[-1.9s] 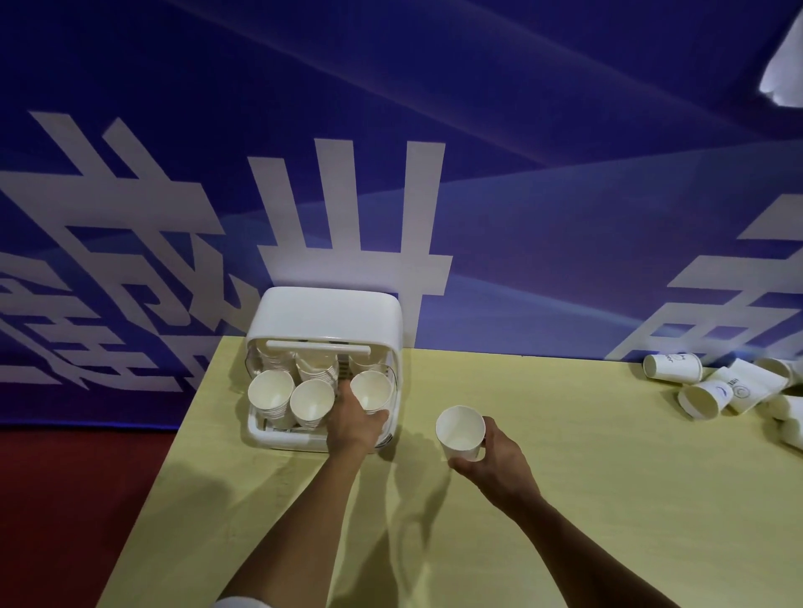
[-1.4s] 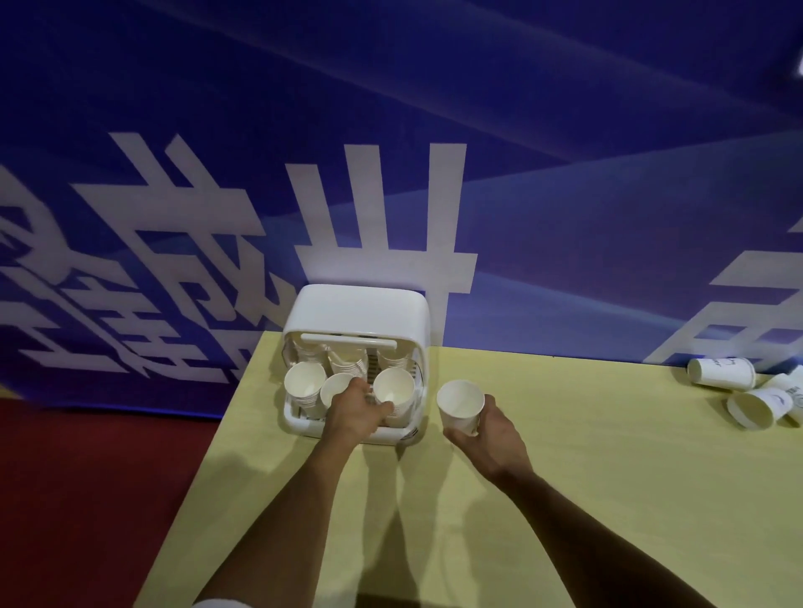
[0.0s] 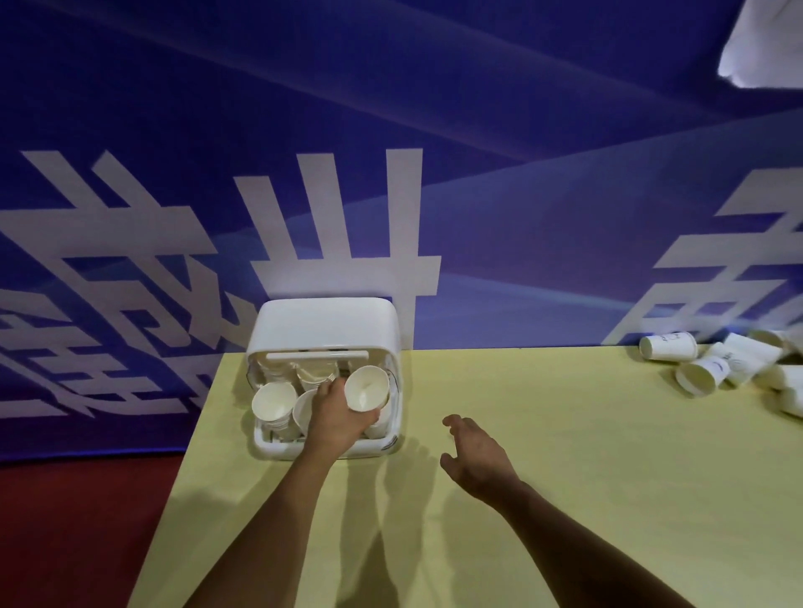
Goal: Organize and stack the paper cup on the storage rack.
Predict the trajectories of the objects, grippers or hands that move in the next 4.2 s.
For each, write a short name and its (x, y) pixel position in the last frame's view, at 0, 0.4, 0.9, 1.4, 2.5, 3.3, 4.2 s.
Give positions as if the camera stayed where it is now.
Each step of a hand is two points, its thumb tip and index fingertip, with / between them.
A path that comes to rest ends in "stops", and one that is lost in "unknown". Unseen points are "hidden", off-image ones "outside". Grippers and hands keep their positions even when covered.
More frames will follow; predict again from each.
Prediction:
white paper cup with dark print: (669, 347) (669, 347) (669, 347) (669, 347) (677, 351) (614, 341) (342, 396)
white paper cup with blue logo: (703, 375) (703, 375) (703, 375) (703, 375) (704, 372) (668, 359) (432, 400)
left hand: (381, 414)/(352, 386) (383, 417)/(348, 381) (441, 415)/(432, 406) (627, 423)/(612, 410) (676, 368)/(660, 338) (625, 363)/(586, 324) (364, 424)/(320, 375)
right hand: (443, 454)/(445, 421) (459, 460)/(461, 425) (519, 461)/(519, 426) (701, 430)/(704, 410) (696, 369)/(704, 381) (671, 366)/(661, 379) (434, 411)/(451, 387)

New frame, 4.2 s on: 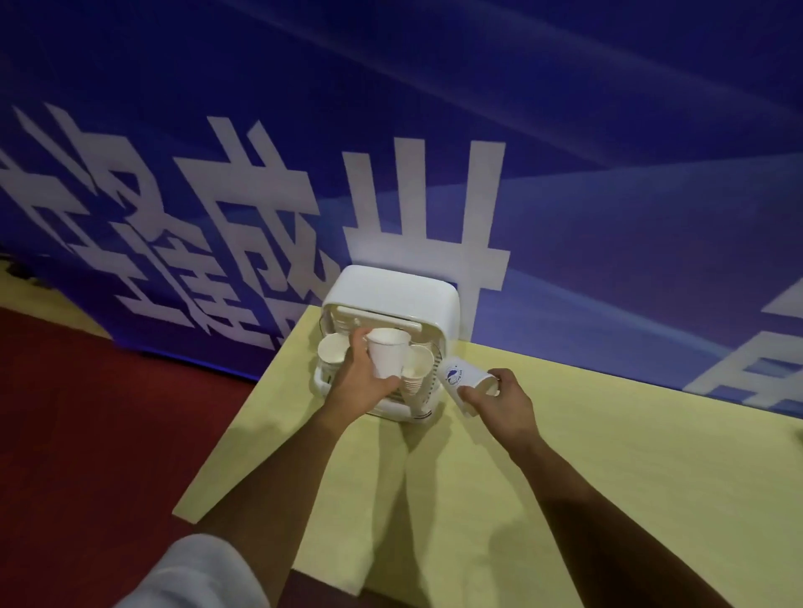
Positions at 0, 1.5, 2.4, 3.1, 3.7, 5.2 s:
white paper cup with blue logo: (467, 381) (376, 348) (366, 360) stops
left hand: (399, 381)/(373, 329) (356, 373)/(353, 339) (356, 372)/(357, 338) (435, 387)/(434, 354) (611, 468)/(580, 418) outside
right hand: (464, 388)/(488, 374) (367, 355)/(391, 322) (363, 366)/(370, 341) (457, 405)/(486, 370) (680, 498)/(696, 466) outside

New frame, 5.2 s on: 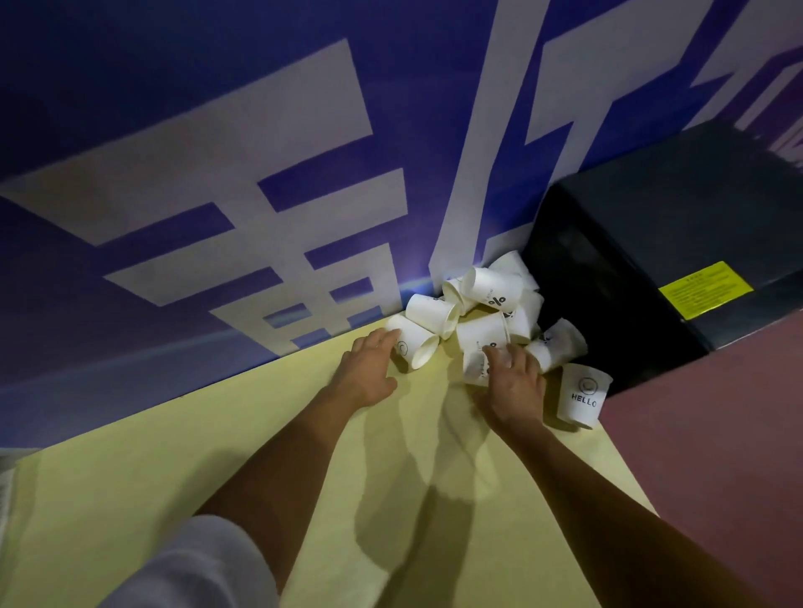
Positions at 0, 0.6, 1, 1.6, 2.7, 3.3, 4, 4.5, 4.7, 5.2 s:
white HELLO smiley paper cup: (412, 341) (413, 355) (378, 364) (141, 530) outside outside outside outside outside outside
white paper cup with percent sign: (481, 366) (482, 380) (451, 382) (230, 495) outside outside outside outside outside outside
left hand: (392, 379)/(395, 328) (414, 372)/(415, 330) (379, 385)/(364, 344) (140, 575)/(117, 519) outside outside outside outside outside outside
right hand: (478, 389)/(490, 346) (489, 406)/(498, 368) (445, 407)/(468, 369) (216, 539)/(217, 469) outside outside outside outside outside outside

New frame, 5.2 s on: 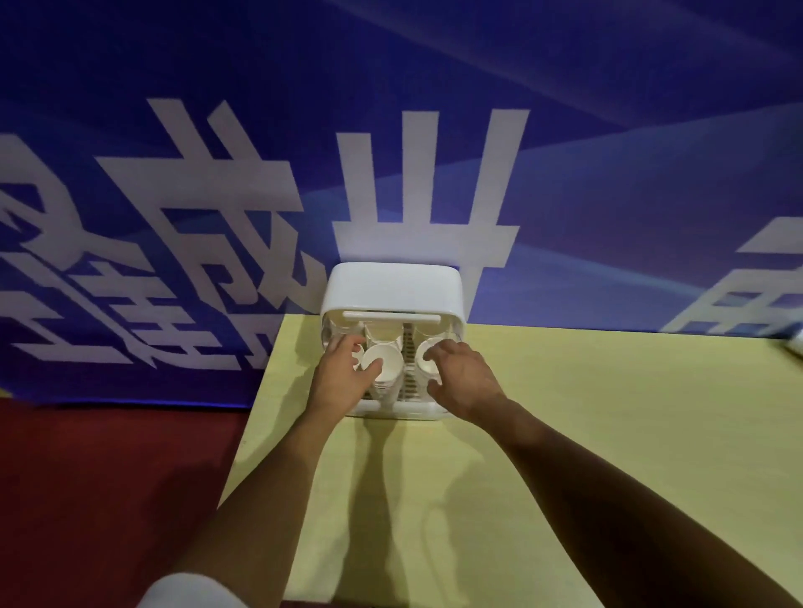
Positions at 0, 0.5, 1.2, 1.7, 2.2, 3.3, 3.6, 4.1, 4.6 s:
white paper cup with blue logo: outside outside outside outside outside outside outside (621, 367) (503, 364)
white HELLO smiley paper cup: outside outside outside outside outside outside outside (705, 374) (565, 365)
left hand: (379, 361)/(365, 341) (544, 403)/(519, 379) (742, 434)/(710, 399) outside outside outside outside (660, 386)/(618, 372) (541, 398)/(508, 366)
right hand: (432, 381)/(427, 353) (592, 413)/(588, 373) outside outside outside outside outside (705, 401)/(726, 363) (572, 401)/(580, 335)

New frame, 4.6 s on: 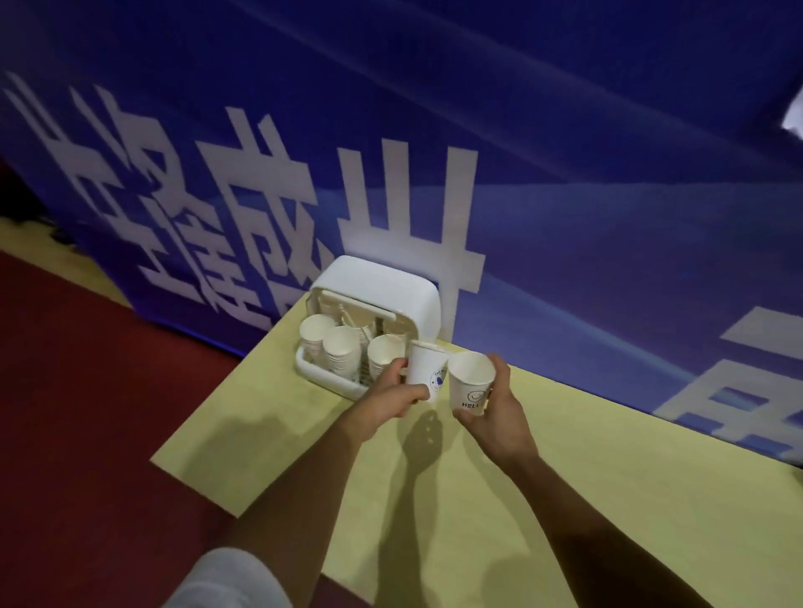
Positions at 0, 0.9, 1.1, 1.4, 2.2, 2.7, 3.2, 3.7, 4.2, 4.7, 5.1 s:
white paper cup with blue logo: (425, 369) (307, 312) (314, 316) (322, 325) (313, 337) hidden hidden hidden hidden hidden hidden
white HELLO smiley paper cup: (470, 382) (341, 319) (340, 313) (347, 303) (320, 317) (313, 324) stops
left hand: (428, 397)/(422, 368) (307, 323)/(293, 301) (311, 328)/(300, 305) (314, 334)/(306, 310) (312, 346)/(304, 320) (308, 341)/(303, 318) (310, 332)/(307, 314) (408, 391)/(411, 376) (564, 468)/(559, 443) (724, 535)/(716, 502) outside
right hand: (457, 411)/(486, 357) (320, 331)/(345, 291) (315, 321)/(346, 284) (317, 306)/(353, 273) (301, 326)/(323, 287) (295, 333)/(316, 300) (325, 339)/(342, 322) (435, 404)/(465, 383) (632, 516)/(658, 482) (795, 592)/outside outside

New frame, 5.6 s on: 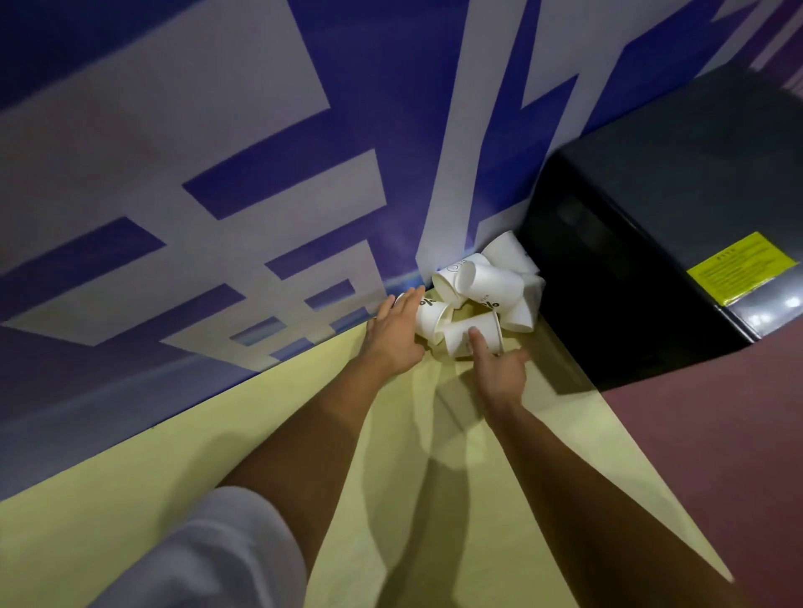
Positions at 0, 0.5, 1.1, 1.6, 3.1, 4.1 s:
white paper cup: (427, 317) (421, 338) (249, 452) outside outside outside
white paper cup with percent sign: (473, 336) (475, 346) (326, 439) outside outside outside
left hand: (417, 346)/(418, 288) (425, 360)/(417, 321) (266, 481)/(238, 425) outside outside outside
right hand: (474, 331)/(507, 351) (473, 335)/(509, 351) (309, 455)/(369, 387) outside/(61, 576) outside outside

